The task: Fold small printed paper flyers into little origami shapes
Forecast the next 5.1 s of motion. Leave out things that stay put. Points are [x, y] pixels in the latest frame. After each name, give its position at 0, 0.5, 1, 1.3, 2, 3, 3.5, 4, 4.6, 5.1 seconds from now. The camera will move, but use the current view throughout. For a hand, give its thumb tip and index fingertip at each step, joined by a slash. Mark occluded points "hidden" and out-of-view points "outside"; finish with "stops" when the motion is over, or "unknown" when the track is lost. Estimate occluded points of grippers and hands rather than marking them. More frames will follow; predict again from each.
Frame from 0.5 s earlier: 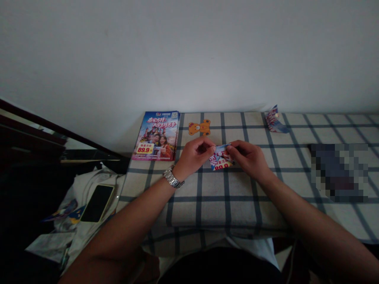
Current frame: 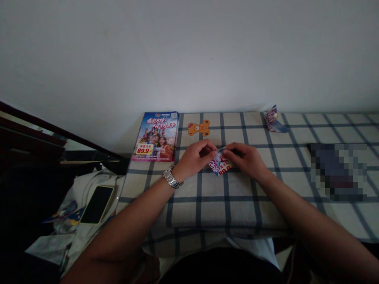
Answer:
small folded colorful paper flyer: [220, 162] [221, 158] [222, 163] [220, 155] [221, 153] [220, 153] [221, 155] [222, 158] stops
left hand: [220, 153]/[217, 155] [217, 151]/[215, 151] [220, 154]/[222, 152] [215, 147]/[214, 145] [216, 147]/[214, 145] [215, 146]/[213, 145] [217, 147]/[215, 147] [220, 153]/[220, 149] stops
right hand: [223, 153]/[223, 155] [226, 150]/[225, 152] [223, 155]/[223, 157] [226, 150]/[224, 147] [230, 147]/[227, 148] [231, 144]/[230, 147] [226, 149]/[225, 153] [223, 152]/[226, 157] [229, 146]/[237, 160] [223, 152]/[225, 156]

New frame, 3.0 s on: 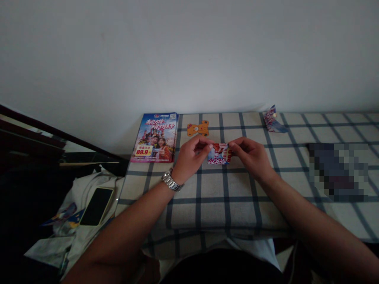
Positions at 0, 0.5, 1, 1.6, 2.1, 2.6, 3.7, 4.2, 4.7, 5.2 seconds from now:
small folded colorful paper flyer: [219, 154] [221, 156] [221, 159] [223, 160] [222, 159] [223, 159] [223, 163] [225, 164] [226, 159] [226, 158]
left hand: [214, 146]/[213, 145] [216, 148]/[214, 147] [219, 154]/[219, 150] [220, 155]/[219, 153] [220, 153]/[217, 152] [219, 152]/[218, 150] [219, 153]/[216, 153] [221, 156]/[218, 157] [220, 152]/[217, 157] [221, 156]/[217, 158]
right hand: [230, 145]/[229, 148] [225, 150]/[225, 153] [223, 153]/[226, 158] [229, 147]/[236, 160] [223, 152]/[224, 157] [223, 152]/[223, 154] [219, 161]/[223, 164] [220, 162]/[223, 165] [221, 158]/[222, 159] [221, 159]/[226, 160]

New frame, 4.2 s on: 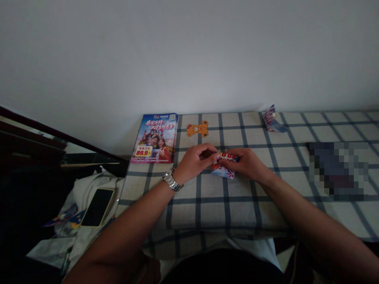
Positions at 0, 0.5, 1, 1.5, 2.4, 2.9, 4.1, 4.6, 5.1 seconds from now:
small folded colorful paper flyer: [225, 164] [225, 160] [226, 158] [225, 155] [220, 154] [216, 153] [214, 152] [215, 152] [219, 150]
left hand: [221, 156]/[218, 158] [219, 152]/[217, 157] [221, 156]/[217, 159] [219, 155]/[215, 156] [221, 156]/[215, 158] [216, 155]/[213, 157] [217, 154]/[212, 156] [217, 154]/[212, 157] [216, 153]/[214, 146]
right hand: [220, 162]/[223, 165] [221, 158]/[222, 159] [221, 159]/[225, 161] [223, 157]/[223, 157] [222, 157]/[222, 159] [222, 156]/[222, 159] [225, 155]/[223, 160] [223, 158]/[220, 153] [228, 152]/[226, 149]

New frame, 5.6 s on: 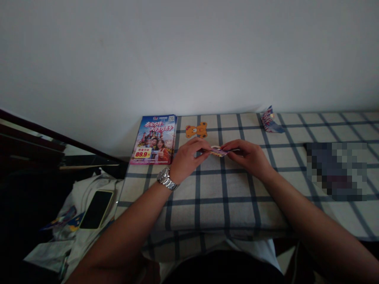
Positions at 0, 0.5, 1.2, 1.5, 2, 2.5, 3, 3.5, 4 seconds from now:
left hand: [209, 153]/[211, 151] [210, 157]/[215, 151] [205, 158]/[216, 154] [205, 158]/[215, 154] [211, 159]/[215, 153] [212, 157]/[214, 155] [214, 163]/[215, 159] [213, 157]/[214, 154] [211, 156]/[210, 155]
right hand: [227, 154]/[225, 151] [226, 157]/[220, 152] [226, 159]/[218, 155] [224, 161]/[218, 157] [224, 160]/[218, 157] [223, 163]/[217, 158] [224, 160]/[221, 162] [224, 155]/[221, 156] [223, 153]/[223, 154]

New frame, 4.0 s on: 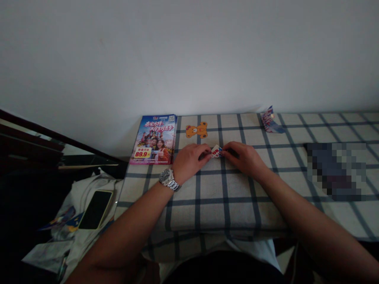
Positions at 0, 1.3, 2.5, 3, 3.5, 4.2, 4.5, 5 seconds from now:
left hand: [211, 156]/[210, 155] [212, 154]/[211, 153] [214, 154]/[216, 149] [216, 153]/[218, 149] [217, 153]/[218, 150] [217, 152]/[216, 145] [215, 148]/[214, 147] [214, 148]/[213, 147]
right hand: [223, 153]/[223, 154] [221, 151]/[216, 148] [221, 153]/[223, 147] [222, 153]/[222, 146] [222, 151]/[220, 153] [225, 148]/[224, 150] stops

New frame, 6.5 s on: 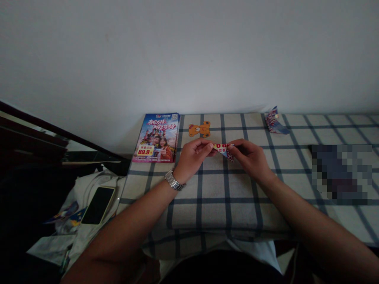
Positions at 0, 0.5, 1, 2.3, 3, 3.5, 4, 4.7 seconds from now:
small folded colorful paper flyer: [224, 151] [224, 153] [224, 155] [223, 155] [220, 160] [220, 153] stops
left hand: [215, 145]/[214, 146] [220, 152]/[218, 151] [219, 154]/[216, 154] [221, 158]/[220, 156] [221, 156]/[220, 156] [217, 151]/[215, 150] [217, 152]/[215, 150] [218, 152]/[220, 148]
right hand: [229, 148]/[227, 149] [227, 150]/[225, 150] [226, 152]/[225, 154] [226, 154]/[225, 156] [224, 157]/[224, 158] [227, 153]/[226, 153] stops

